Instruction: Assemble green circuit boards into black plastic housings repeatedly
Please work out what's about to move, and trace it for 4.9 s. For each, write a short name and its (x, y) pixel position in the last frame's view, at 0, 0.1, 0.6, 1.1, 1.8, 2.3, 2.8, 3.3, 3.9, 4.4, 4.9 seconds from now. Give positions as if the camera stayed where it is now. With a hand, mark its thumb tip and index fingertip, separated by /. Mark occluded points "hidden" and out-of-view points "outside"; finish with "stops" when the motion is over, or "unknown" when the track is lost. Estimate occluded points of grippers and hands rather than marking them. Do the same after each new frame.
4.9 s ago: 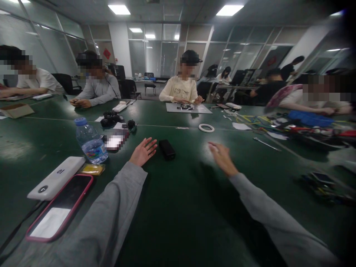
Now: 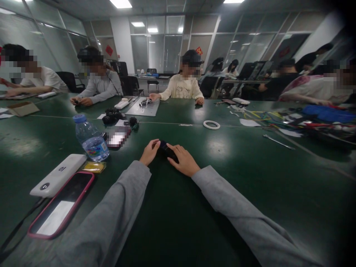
left hand: (159, 142)/(160, 140) (161, 143)/(161, 141) (164, 146)/(165, 142) (162, 148)/(160, 141) (163, 150)/(161, 138) stops
right hand: (169, 159)/(167, 145) (169, 159)/(169, 144) (173, 154)/(171, 145) (171, 159)/(170, 145) (173, 151)/(174, 146) (169, 152)/(171, 147) (171, 152)/(171, 145) (171, 152)/(171, 145) (171, 151)/(171, 145) (170, 152)/(172, 143) (170, 153)/(172, 141)

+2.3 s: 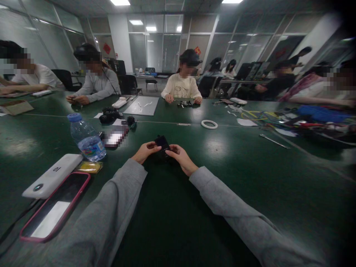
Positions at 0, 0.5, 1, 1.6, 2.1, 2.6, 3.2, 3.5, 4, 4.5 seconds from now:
green circuit board with small screen: hidden (166, 146) (166, 147) (166, 146) (166, 145) (166, 145) (166, 143) (165, 145) (163, 149) (160, 153)
right hand: (167, 152)/(169, 147) (168, 151)/(169, 145) (168, 151)/(169, 145) (168, 151)/(169, 145) (168, 152)/(169, 143) (167, 153)/(170, 141) (168, 150)/(175, 137) (166, 152)/(173, 140) (166, 153)/(174, 142) (165, 155)/(170, 143)

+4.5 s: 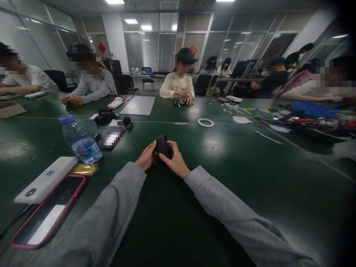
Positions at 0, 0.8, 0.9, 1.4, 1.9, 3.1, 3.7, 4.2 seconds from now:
black plastic housing: (163, 147) (169, 143) (168, 144) (166, 145) (167, 145) (326, 178) stops
green circuit board with small screen: (156, 153) (153, 146) (153, 146) (152, 146) (153, 147) (151, 147) (152, 144) (161, 143)
left hand: (157, 141)/(162, 141) (147, 140)/(157, 140) (147, 140)/(157, 140) (147, 139)/(157, 140) (147, 140)/(157, 140) (146, 140)/(155, 140) (144, 139)/(157, 140) (148, 137)/(158, 137)
right hand: (161, 155)/(166, 142) (168, 149)/(175, 137) (166, 149)/(173, 137) (172, 145)/(173, 137) (164, 153)/(173, 140) (249, 149)/(266, 138) (151, 157)/(148, 146) (159, 151)/(165, 138)

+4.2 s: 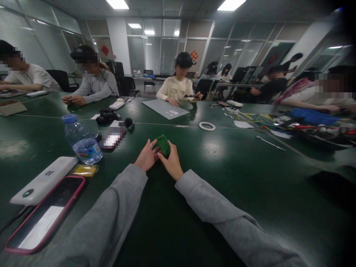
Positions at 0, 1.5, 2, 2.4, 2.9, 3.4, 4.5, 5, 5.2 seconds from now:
black plastic housing: (330, 185) hidden hidden hidden (155, 157) (160, 153) stops
green circuit board with small screen: (164, 145) hidden hidden hidden (155, 155) (158, 150) stops
left hand: (150, 139)/(160, 139) (157, 143)/(165, 143) (157, 143)/(165, 144) (157, 143)/(166, 144) (153, 142)/(156, 141) stops

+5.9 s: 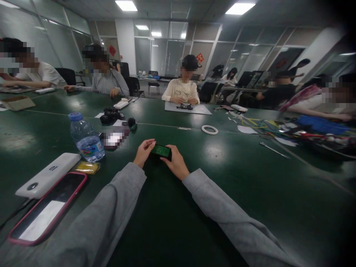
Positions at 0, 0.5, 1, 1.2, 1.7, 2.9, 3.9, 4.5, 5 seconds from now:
black plastic housing: (162, 153) (163, 151) (162, 151) (162, 150) (163, 148) (160, 169) (155, 174) (147, 176) (151, 178)
green circuit board with small screen: (162, 151) (163, 150) (162, 150) (161, 148) (163, 147) (159, 168) hidden hidden hidden
left hand: (155, 143)/(155, 139) (155, 141)/(156, 140) (155, 141)/(156, 140) (154, 140)/(155, 139) (154, 141)/(156, 141) (147, 159)/(151, 159) (144, 158)/(148, 159) (132, 159)/(151, 164) unknown
right hand: (162, 157)/(166, 146) (161, 157)/(169, 143) (167, 151)/(167, 146) (167, 151)/(167, 146) (169, 150)/(169, 145) (166, 173)/(169, 166) (158, 182)/(165, 169) (147, 192)/(150, 173) (148, 191)/(154, 169)

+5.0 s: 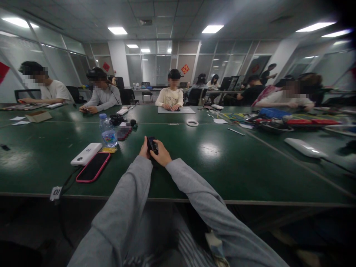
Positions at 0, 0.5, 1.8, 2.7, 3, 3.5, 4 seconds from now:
black plastic housing: (152, 145) (153, 145) (160, 144) (160, 145) (160, 138) (156, 142) (156, 143)
right hand: (152, 152)/(154, 141) (153, 150)/(154, 141) (161, 149)/(164, 140) (163, 149)/(164, 141) (164, 144)/(165, 136) (158, 147)/(159, 139) (157, 152)/(156, 139)

